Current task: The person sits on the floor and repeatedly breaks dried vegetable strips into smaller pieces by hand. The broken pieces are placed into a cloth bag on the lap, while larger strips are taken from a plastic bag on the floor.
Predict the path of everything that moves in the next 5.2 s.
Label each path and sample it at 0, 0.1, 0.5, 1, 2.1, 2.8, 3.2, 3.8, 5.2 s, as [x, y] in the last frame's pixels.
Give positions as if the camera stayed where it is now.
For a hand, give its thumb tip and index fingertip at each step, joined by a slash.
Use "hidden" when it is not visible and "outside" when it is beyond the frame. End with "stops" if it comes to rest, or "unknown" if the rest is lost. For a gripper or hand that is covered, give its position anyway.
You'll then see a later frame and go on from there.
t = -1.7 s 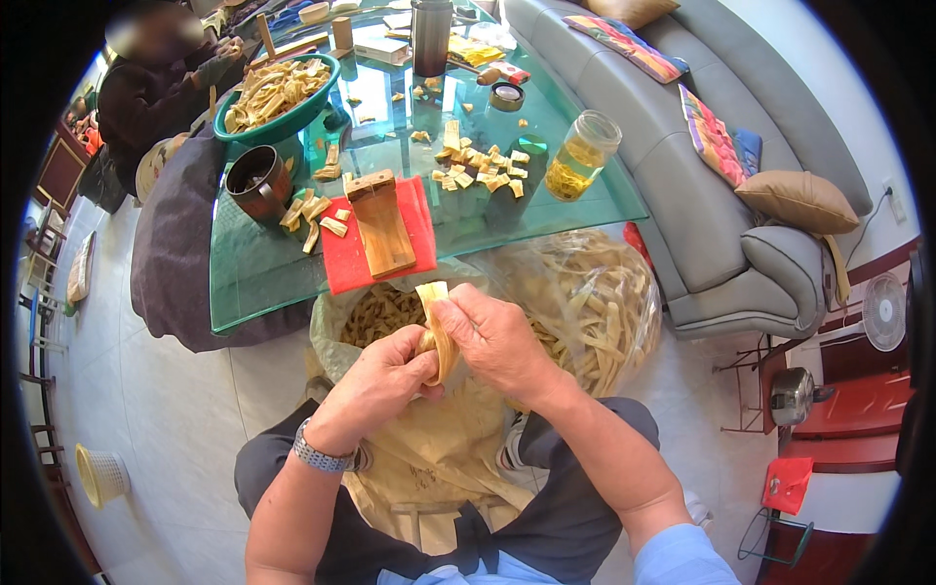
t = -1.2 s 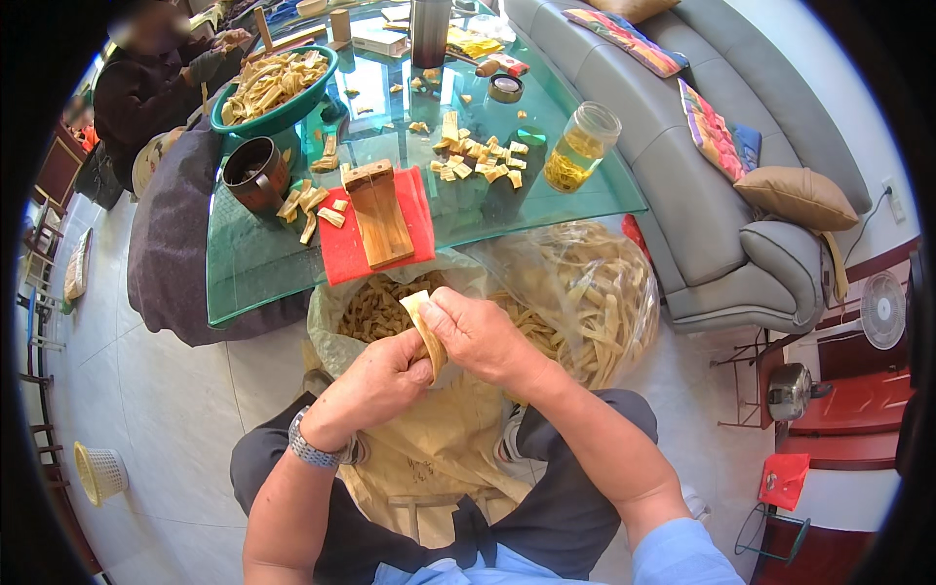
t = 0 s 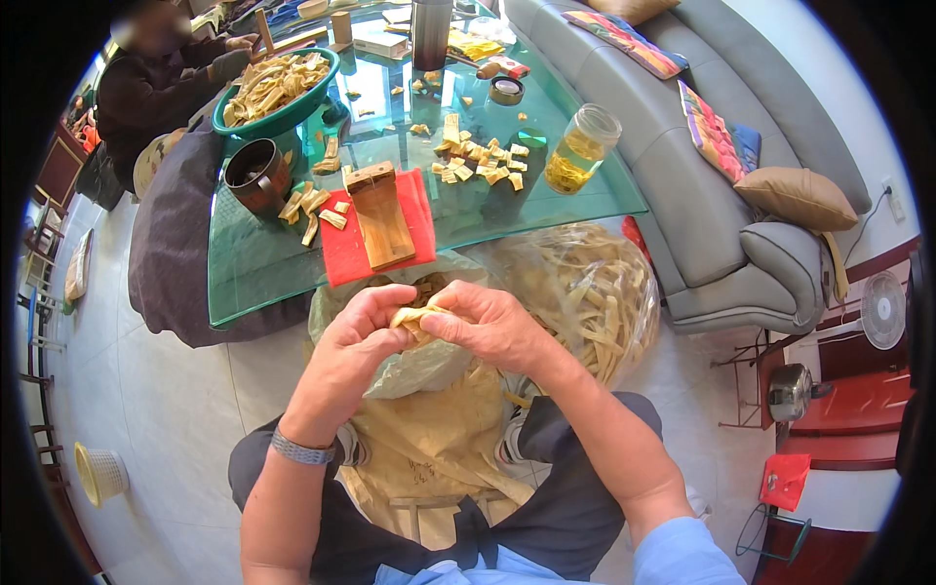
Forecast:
long pale yellow dried strip: [414, 320] [413, 320] [416, 320] [423, 321] [398, 347] [402, 388] [396, 424] [401, 369] [409, 389]
left hand: [403, 332]/[414, 296] [403, 326]/[408, 295] [402, 307]/[405, 309] [391, 315]/[389, 315] [395, 360]/[396, 330] [412, 401]/[393, 404] [374, 435]/[355, 434] [403, 377]/[415, 417] [370, 390]/[362, 411]
right hand: [426, 320]/[418, 317] [423, 315]/[413, 316] [421, 298]/[417, 325] [433, 296]/[428, 317] [408, 353]/[418, 349] [413, 398]/[424, 385] [426, 432]/[438, 418] [426, 385]/[402, 368] [442, 410]/[460, 404]

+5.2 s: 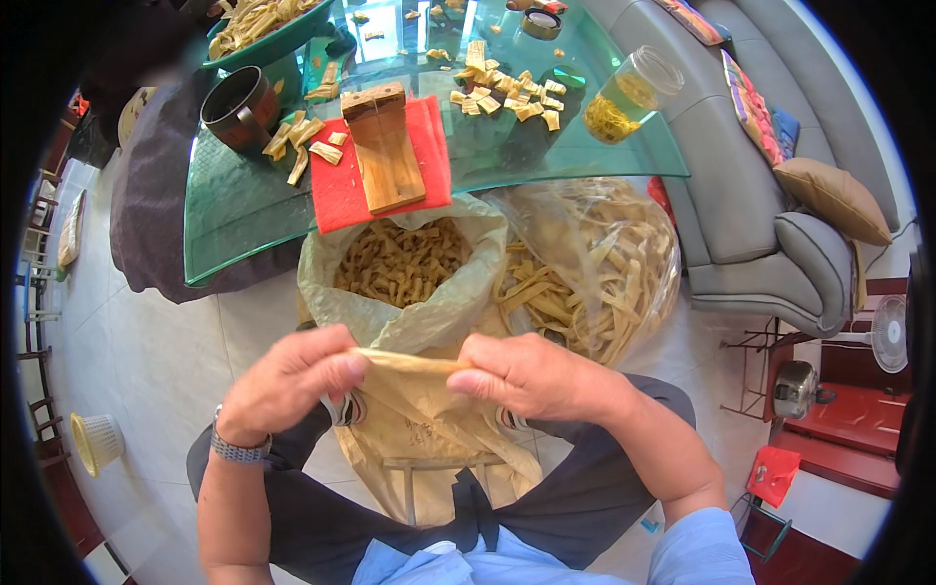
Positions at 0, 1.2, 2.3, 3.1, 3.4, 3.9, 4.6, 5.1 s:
long pale yellow dried strip: [411, 363] [421, 286] [420, 308] [460, 371] [439, 367] [444, 427] [447, 382] [434, 378]
left hand: [363, 364]/[354, 386] [426, 297]/[447, 282] [412, 338]/[406, 302] [428, 406]/[403, 405] [424, 393]/[390, 403] [456, 442]/[420, 448] [423, 412]/[386, 409] [397, 409]/[356, 408]
right hand: [450, 392]/[471, 382] [445, 330]/[440, 247] [441, 330]/[455, 299] [491, 359]/[478, 349] [469, 390]/[441, 332] [455, 442]/[471, 428] [476, 391]/[478, 374] [487, 379]/[504, 370]

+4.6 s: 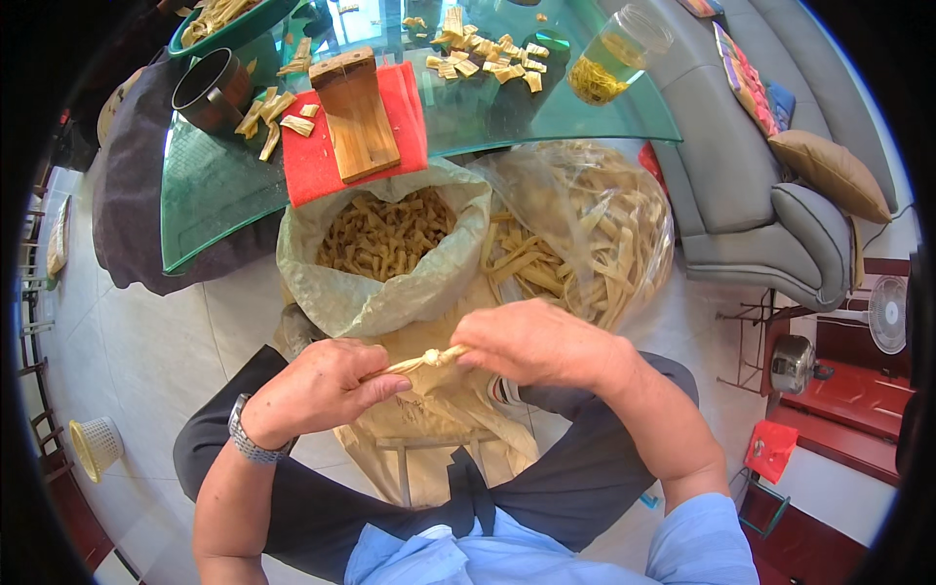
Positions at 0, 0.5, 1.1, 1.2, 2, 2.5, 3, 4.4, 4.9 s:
long pale yellow dried strip: [431, 357] [417, 353] [407, 358] [403, 366] [369, 127] [401, 135] [376, 182] [370, 132] [364, 119]
left hand: [407, 390]/[370, 388] [379, 387]/[338, 389] [404, 383]/[369, 387] [406, 392]/[370, 394] [332, 129]/[337, 130] [337, 145]/[331, 153] [353, 172]/[359, 191] [320, 115]/[327, 134] [330, 105]/[338, 122]
right hand: [462, 365]/[464, 347] [472, 352]/[491, 343] [424, 371]/[423, 345] [425, 384]/[434, 364] [410, 130]/[418, 111] [422, 128]/[429, 127] [389, 195]/[401, 182] [409, 133]/[428, 127] [398, 145]/[388, 102]

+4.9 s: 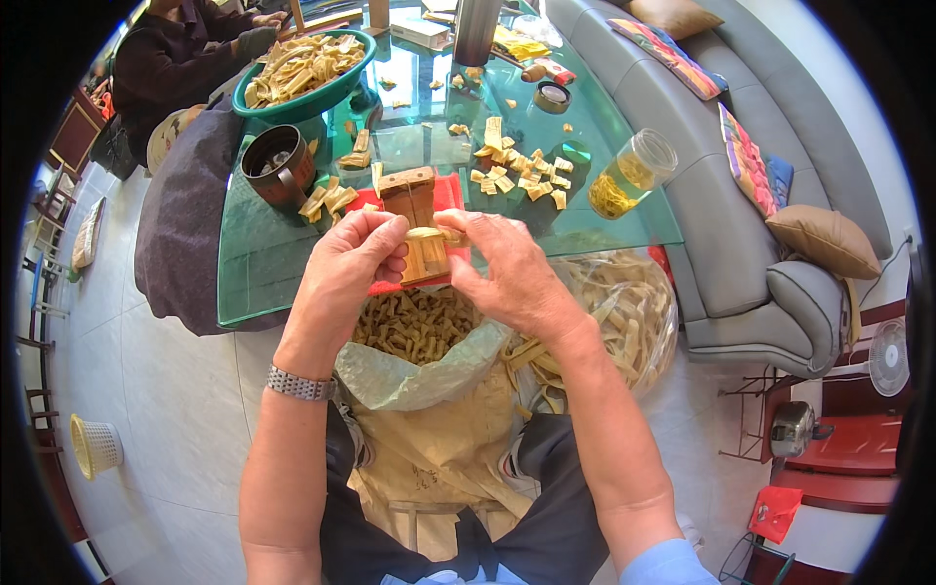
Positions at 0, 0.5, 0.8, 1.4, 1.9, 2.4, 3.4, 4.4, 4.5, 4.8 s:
long pale yellow dried strip: [426, 234] [423, 227] [447, 245] hidden hidden hidden hidden hidden hidden hidden
long pale yellow dried strip: hidden hidden hidden hidden hidden hidden [483, 335] [474, 315] [473, 318] [458, 355]
left hand: [399, 218]/[403, 232] [399, 216]/[399, 230] [397, 234]/[388, 252] [387, 279]/[387, 292] [407, 352]/[396, 348] [407, 374]/[400, 368] [434, 337]/[452, 348] [433, 307]/[438, 323] [455, 325]/[456, 330] [481, 390]/[486, 404]
right hand: [451, 259]/[446, 221] [451, 233]/[449, 214] [459, 259]/[461, 243] [540, 333]/[544, 318] [523, 351]/[522, 349] [486, 371]/[489, 368] [428, 452]/[426, 445] [421, 417]/[410, 411] [423, 407]/[425, 397] [455, 344]/[458, 331]

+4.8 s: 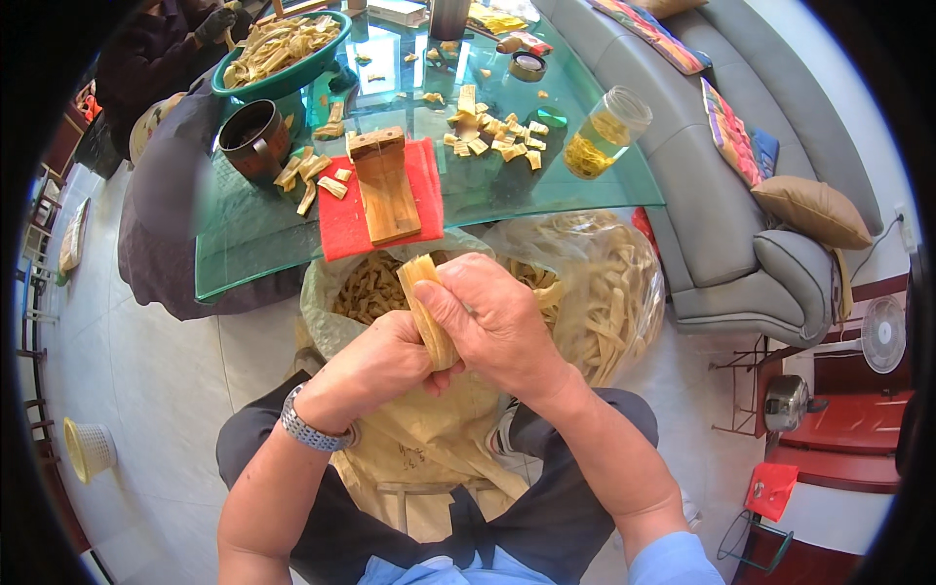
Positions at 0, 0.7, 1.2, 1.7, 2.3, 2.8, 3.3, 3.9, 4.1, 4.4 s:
long pale yellow dried strip: [429, 310] [431, 329] [417, 301] [419, 278] [393, 294] [379, 293] [383, 316] [394, 199] [395, 193] [408, 237]
left hand: [456, 348]/[461, 363] [418, 324]/[433, 295] [401, 302]/[419, 292] [410, 283]/[420, 281] [375, 290]/[383, 303] [328, 288]/[342, 290] [369, 296]/[365, 299] [355, 196]/[358, 194] [365, 202]/[363, 197] [372, 216]/[362, 229]
right hand: [423, 294]/[427, 283] [434, 302]/[439, 336] [432, 293]/[429, 297] [436, 274]/[413, 279] [399, 318]/[411, 300] [414, 312]/[421, 302] [394, 336]/[418, 329] [437, 213]/[429, 196] [438, 201]/[432, 189] [433, 246]/[426, 234]

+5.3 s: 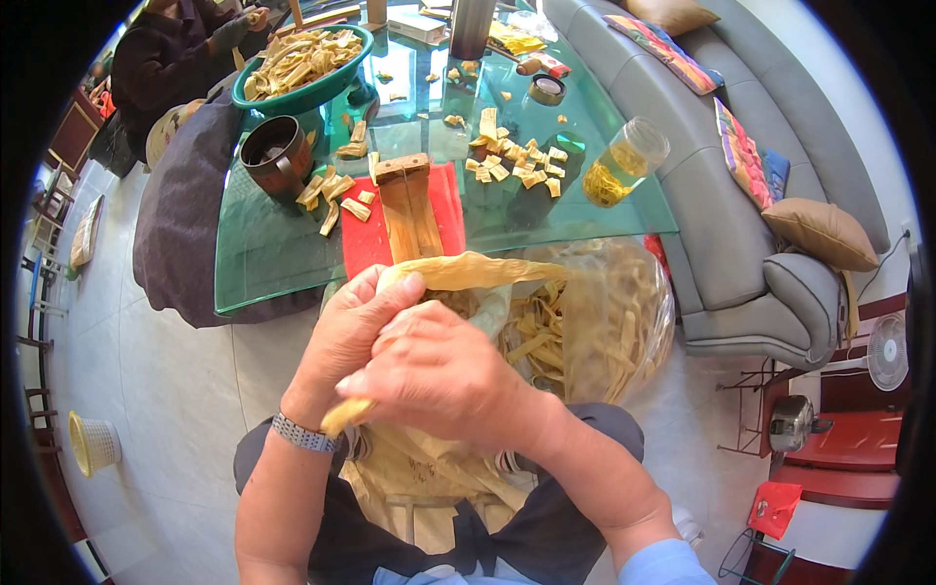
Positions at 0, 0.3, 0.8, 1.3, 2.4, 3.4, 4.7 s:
long pale yellow dried strip: [446, 272] [430, 317] [426, 342] [411, 306] [397, 333] [414, 441] [375, 317]
left hand: [410, 267]/[421, 283] [435, 345]/[444, 355] [410, 331]/[419, 311] [399, 307]/[419, 270] [374, 294]/[396, 322] [416, 462]/[407, 455] [396, 280]/[420, 291]
right hand: [370, 404]/[357, 387] [424, 299]/[419, 285] [425, 315]/[423, 346] [418, 305]/[425, 291] [420, 342]/[435, 340] [426, 440]/[458, 429] [408, 316]/[393, 304]

